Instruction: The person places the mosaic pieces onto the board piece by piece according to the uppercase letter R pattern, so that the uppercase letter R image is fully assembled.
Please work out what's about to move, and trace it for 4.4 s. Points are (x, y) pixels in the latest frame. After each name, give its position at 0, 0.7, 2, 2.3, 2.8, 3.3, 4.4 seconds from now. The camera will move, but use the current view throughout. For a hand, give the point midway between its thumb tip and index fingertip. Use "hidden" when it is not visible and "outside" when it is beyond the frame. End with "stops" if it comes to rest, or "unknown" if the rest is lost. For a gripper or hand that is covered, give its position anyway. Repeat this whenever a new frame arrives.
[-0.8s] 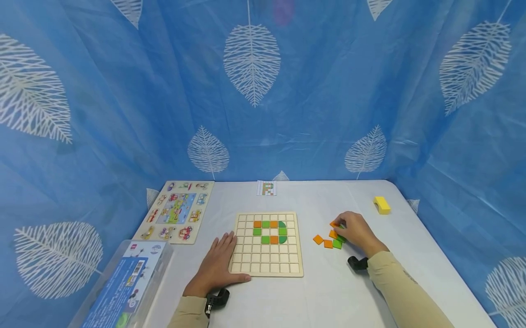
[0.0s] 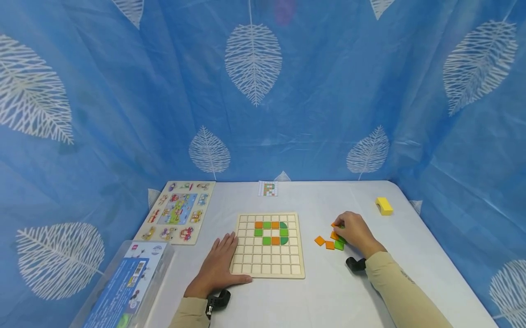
orange square tile: (335, 225) (331, 224) (292, 230) (285, 232) (271, 237) (261, 240) (258, 241)
right hand: (337, 229) (332, 227) (293, 232) (286, 234) (272, 239) (262, 243) (257, 243)

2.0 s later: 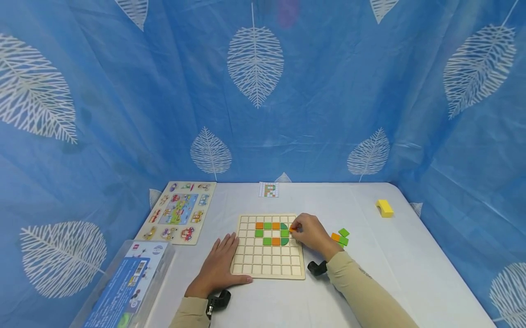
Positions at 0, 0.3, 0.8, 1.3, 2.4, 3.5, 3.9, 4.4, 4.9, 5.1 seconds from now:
orange square tile: (293, 231) (286, 233) (271, 238) (261, 241) stops
right hand: (294, 233) (287, 235) (273, 240) (262, 244) (258, 244) (297, 229) (316, 225) (332, 225) (342, 229) (344, 230)

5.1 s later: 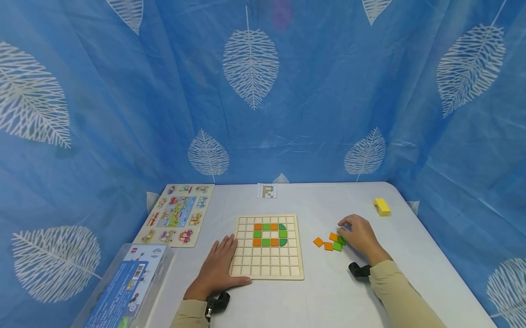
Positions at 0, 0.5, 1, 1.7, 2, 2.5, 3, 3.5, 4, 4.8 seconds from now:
green square tile: hidden (343, 232) (343, 232) (344, 231) (343, 230) (336, 229) (325, 229) (308, 234) (290, 237) (273, 243)
right hand: (341, 229) (342, 232) (342, 233) (343, 234) (343, 233) (335, 231) (325, 232) (308, 236) (290, 240) (271, 247)

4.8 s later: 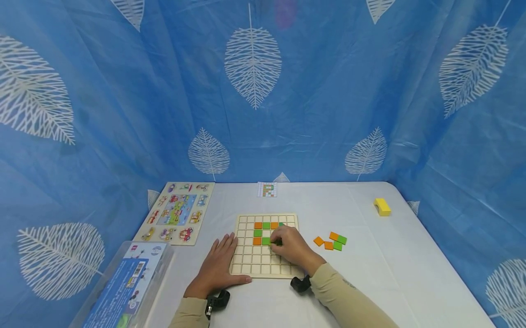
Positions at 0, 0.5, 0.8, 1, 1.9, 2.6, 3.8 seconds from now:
green square tile: (273, 242) (265, 247) (259, 249) stops
right hand: (272, 246) (264, 250) (258, 253) (256, 253) (264, 251) (296, 240) (322, 237)

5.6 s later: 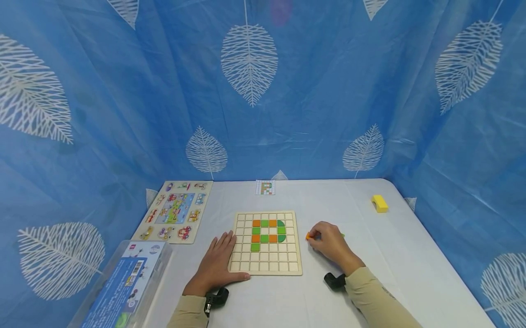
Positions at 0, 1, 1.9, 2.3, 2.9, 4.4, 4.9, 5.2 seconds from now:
orange square tile: (310, 236) (274, 245) (254, 256) stops
right hand: (311, 240) (274, 248) (255, 261) (256, 261) (272, 251) (322, 235) (333, 234) (341, 235)

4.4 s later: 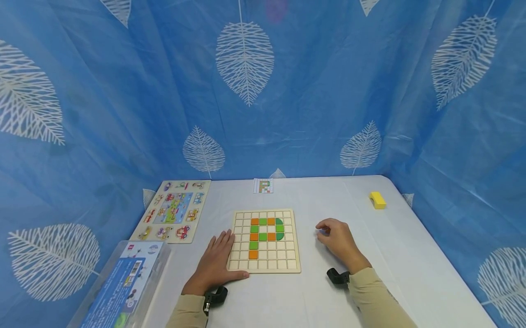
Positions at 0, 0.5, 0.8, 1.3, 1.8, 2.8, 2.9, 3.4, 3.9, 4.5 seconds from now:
green square tile: (337, 233) (337, 233) (337, 233) (337, 233) (337, 233) (336, 232) (335, 232) (318, 234) (293, 238) (271, 251)
right hand: (320, 233) (331, 231) (339, 232) (341, 235) (341, 236) (340, 235) (339, 234) (321, 237) (297, 242) (274, 254)

